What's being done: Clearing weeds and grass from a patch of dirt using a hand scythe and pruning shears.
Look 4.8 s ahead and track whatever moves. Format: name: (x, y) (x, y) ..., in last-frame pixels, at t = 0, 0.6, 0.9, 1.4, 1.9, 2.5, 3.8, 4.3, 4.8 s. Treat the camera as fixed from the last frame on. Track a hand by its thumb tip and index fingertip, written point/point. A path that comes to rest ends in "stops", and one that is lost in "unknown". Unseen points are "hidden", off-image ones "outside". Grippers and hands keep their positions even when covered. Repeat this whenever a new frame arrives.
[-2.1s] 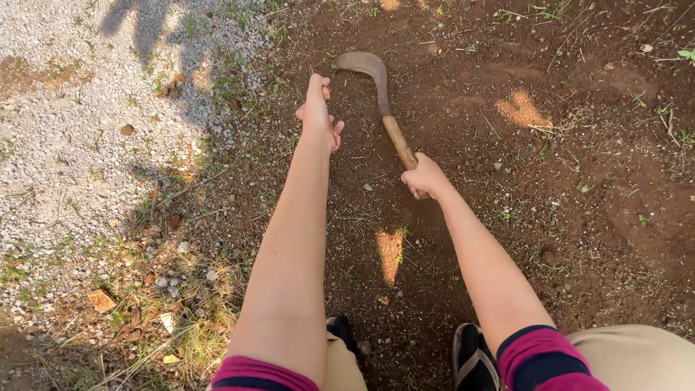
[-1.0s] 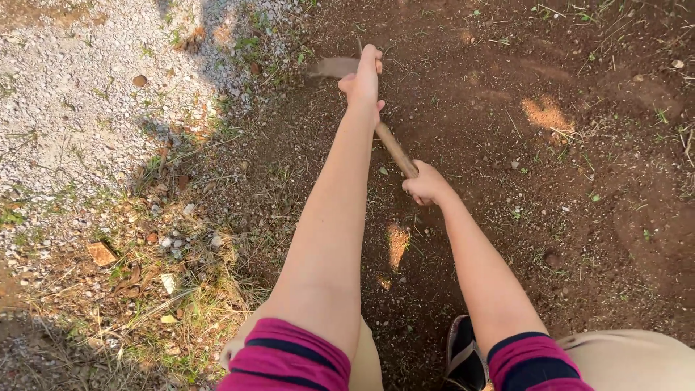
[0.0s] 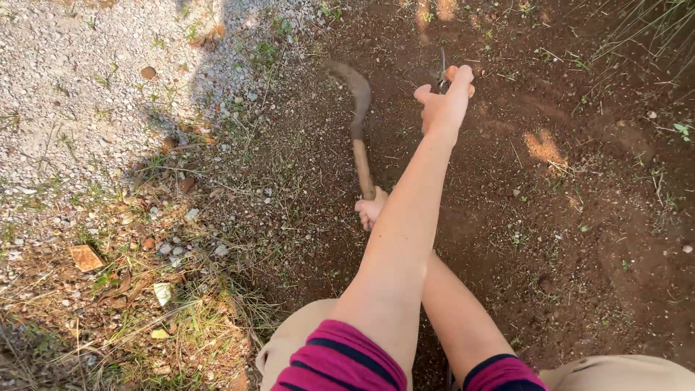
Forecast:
hand scythe with wooden handle: (357, 136) (429, 99) (455, 123) (423, 14) (410, 63) (399, 46) (634, 106) (661, 68) (586, 82)
pruning shears with orange handles: (444, 78) (459, 60) (419, 65) hidden hidden outside (634, 84) (652, 90) (512, 61)
left hand: (472, 74)/(421, 89) (490, 50)/(437, 73) (446, 51)/(401, 74) (344, 34)/(313, 56) outside outside (678, 79)/(603, 76) (690, 87)/(614, 81) (529, 65)/(476, 65)
right hand: (356, 207)/(364, 196) (448, 165)/(448, 159) (421, 164)/(426, 165) (399, 43)/(402, 47) (371, 55)/(367, 59) (359, 69)/(367, 71) (554, 161)/(546, 165) (605, 135)/(631, 89) (519, 116)/(521, 118)

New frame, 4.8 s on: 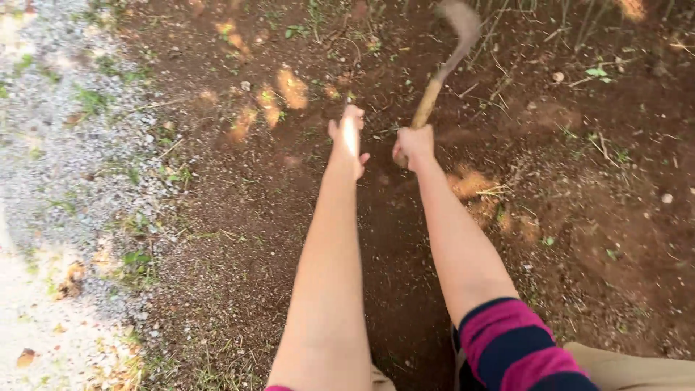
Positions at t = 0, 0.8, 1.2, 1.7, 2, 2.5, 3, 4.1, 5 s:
hand scythe with wooden handle: (438, 78) (405, 85) (404, 91) (379, 109) (370, 105) (378, 73) (371, 82) (368, 62) (415, 73)
pruning shears with orange handles: (351, 108) (317, 119) (312, 117) (308, 117) (307, 115) (308, 116) (311, 114) (305, 113) (300, 117)
left hand: (360, 110)/(329, 120) (316, 109)/(287, 125) (312, 105)/(283, 122) (307, 103)/(280, 120) (309, 103)/(282, 120) (308, 103)/(282, 121) (312, 103)/(287, 120) (301, 99)/(279, 117) (298, 101)/(274, 119)
right hand: (401, 135)/(404, 136) (381, 149)/(387, 143) (394, 153)/(402, 143) (391, 167)/(395, 159) (384, 158)/(388, 149) (386, 131)/(390, 123) (389, 143)/(389, 134) (373, 126)/(375, 120) (408, 131)/(410, 124)

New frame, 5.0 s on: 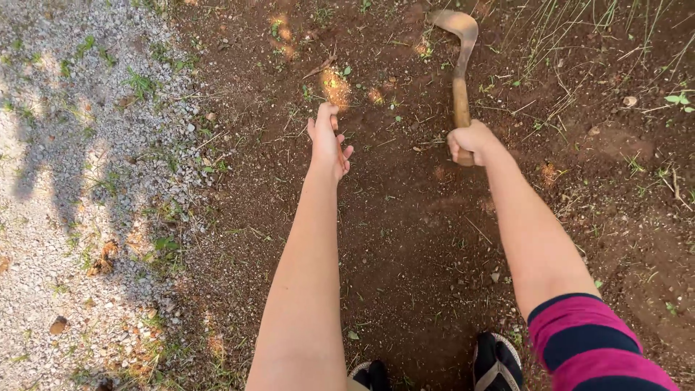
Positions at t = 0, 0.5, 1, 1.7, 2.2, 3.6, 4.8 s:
hand scythe with wooden handle: (458, 78) (447, 81) (376, 120) (411, 34) (388, 69) (362, 46) (363, 99)
pruning shears with orange handles: (333, 119) (342, 115) (339, 120) (341, 118) (336, 116) (310, 108) (294, 103)
left hand: (334, 104)/(305, 119) (344, 101)/(316, 113) (340, 106)/(316, 120) (339, 107)/(316, 127) (334, 105)/(312, 123) (306, 96)/(291, 116) (287, 91)/(274, 114)
right hand: (443, 139)/(446, 133) (434, 149)/(438, 139) (418, 172)/(416, 161) (404, 102)/(407, 95) (405, 136)/(406, 116) (370, 117)/(375, 103) (384, 160)/(387, 144)

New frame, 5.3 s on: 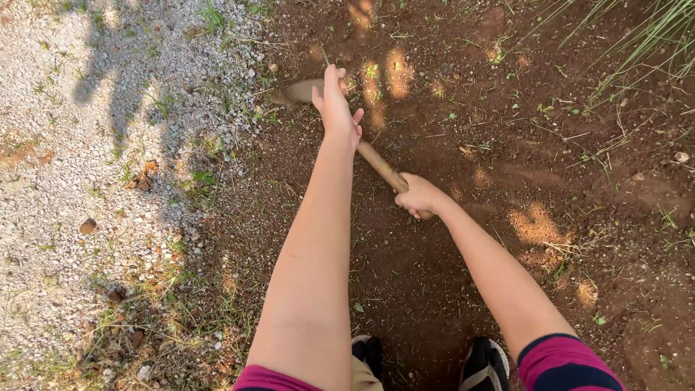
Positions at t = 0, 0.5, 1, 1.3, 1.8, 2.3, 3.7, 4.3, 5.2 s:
hand scythe with wooden handle: (364, 147) (406, 143) (398, 129) (364, 181) (422, 129) (384, 140) (343, 123) (328, 151) (333, 148)
pruning shears with orange handles: (337, 78) (338, 72) (332, 71) (332, 76) (337, 65) (356, 47) (230, 96) stops
left hand: (333, 66)/(310, 91) (342, 61)/(311, 83) (337, 60)/(305, 80) (335, 65)/(306, 87) (340, 57)/(304, 75) (364, 42)/(333, 62) (223, 83)/(206, 115) stops
right hand: (401, 197)/(399, 174) (429, 198)/(432, 182) (423, 202)/(422, 180) (415, 226)/(412, 200) (420, 198)/(426, 188) (397, 195)/(401, 200) (371, 195)/(373, 177) (376, 203)/(375, 175) (375, 203)/(377, 175)

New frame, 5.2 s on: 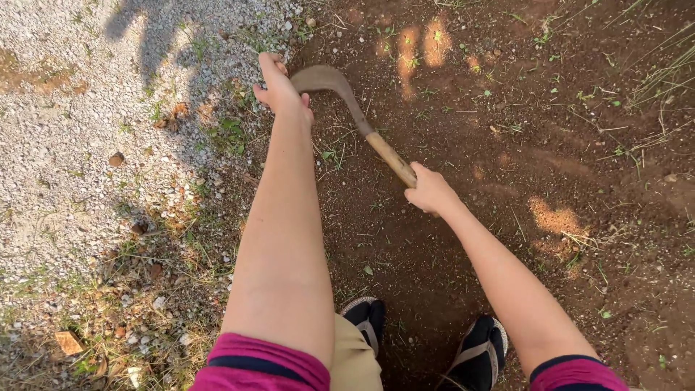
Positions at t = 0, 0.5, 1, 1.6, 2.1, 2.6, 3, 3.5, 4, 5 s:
hand scythe with wooden handle: (369, 134) (393, 116) (431, 126) (513, 67) (581, 59) (616, 48) (589, 64) (568, 63) (523, 60) (492, 80)
pruning shears with orange handles: (279, 66) (288, 67) (313, 72) (412, 75) (447, 74) (448, 73) (451, 68) (456, 61) (456, 50) (456, 50)
left hand: (277, 55)/(252, 87) (287, 56)/(259, 85) (312, 54)/(306, 76) (418, 50)/(394, 64) (453, 62)/(430, 72) (456, 66)/(427, 72) (458, 55)/(430, 68) (466, 47)/(433, 64) stops
right hand: (407, 192)/(410, 165) (399, 195)/(404, 174) (462, 194)/(459, 183) (499, 132)/(507, 126) (547, 112)/(552, 110) (552, 109)/(564, 103) (542, 127)/(556, 120) (549, 127)/(554, 119) (510, 129)/(512, 118) (492, 140)/(500, 124)

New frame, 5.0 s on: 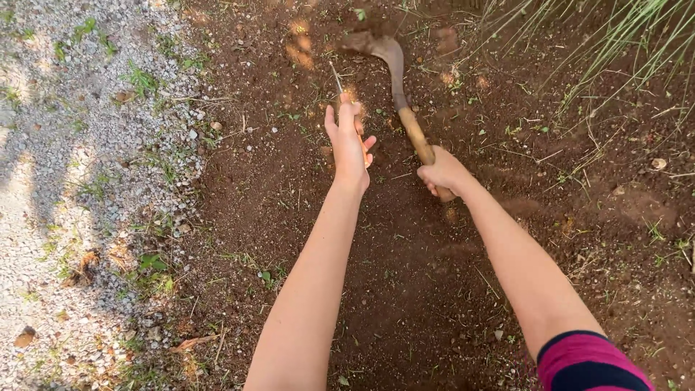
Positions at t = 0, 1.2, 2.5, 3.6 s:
hand scythe with wooden handle: (403, 108) (452, 46) (270, 210) (388, 161)
pruning shears with orange handles: (347, 102) (338, 99) (319, 91) (243, 106)
left hand: (356, 103)/(329, 109) (348, 100)/(322, 104) (316, 78)/(297, 79) (230, 79)/(244, 71)
right hand: (419, 172)/(424, 150) (432, 113)/(437, 106) (332, 265)/(329, 246) (403, 226)/(406, 205)

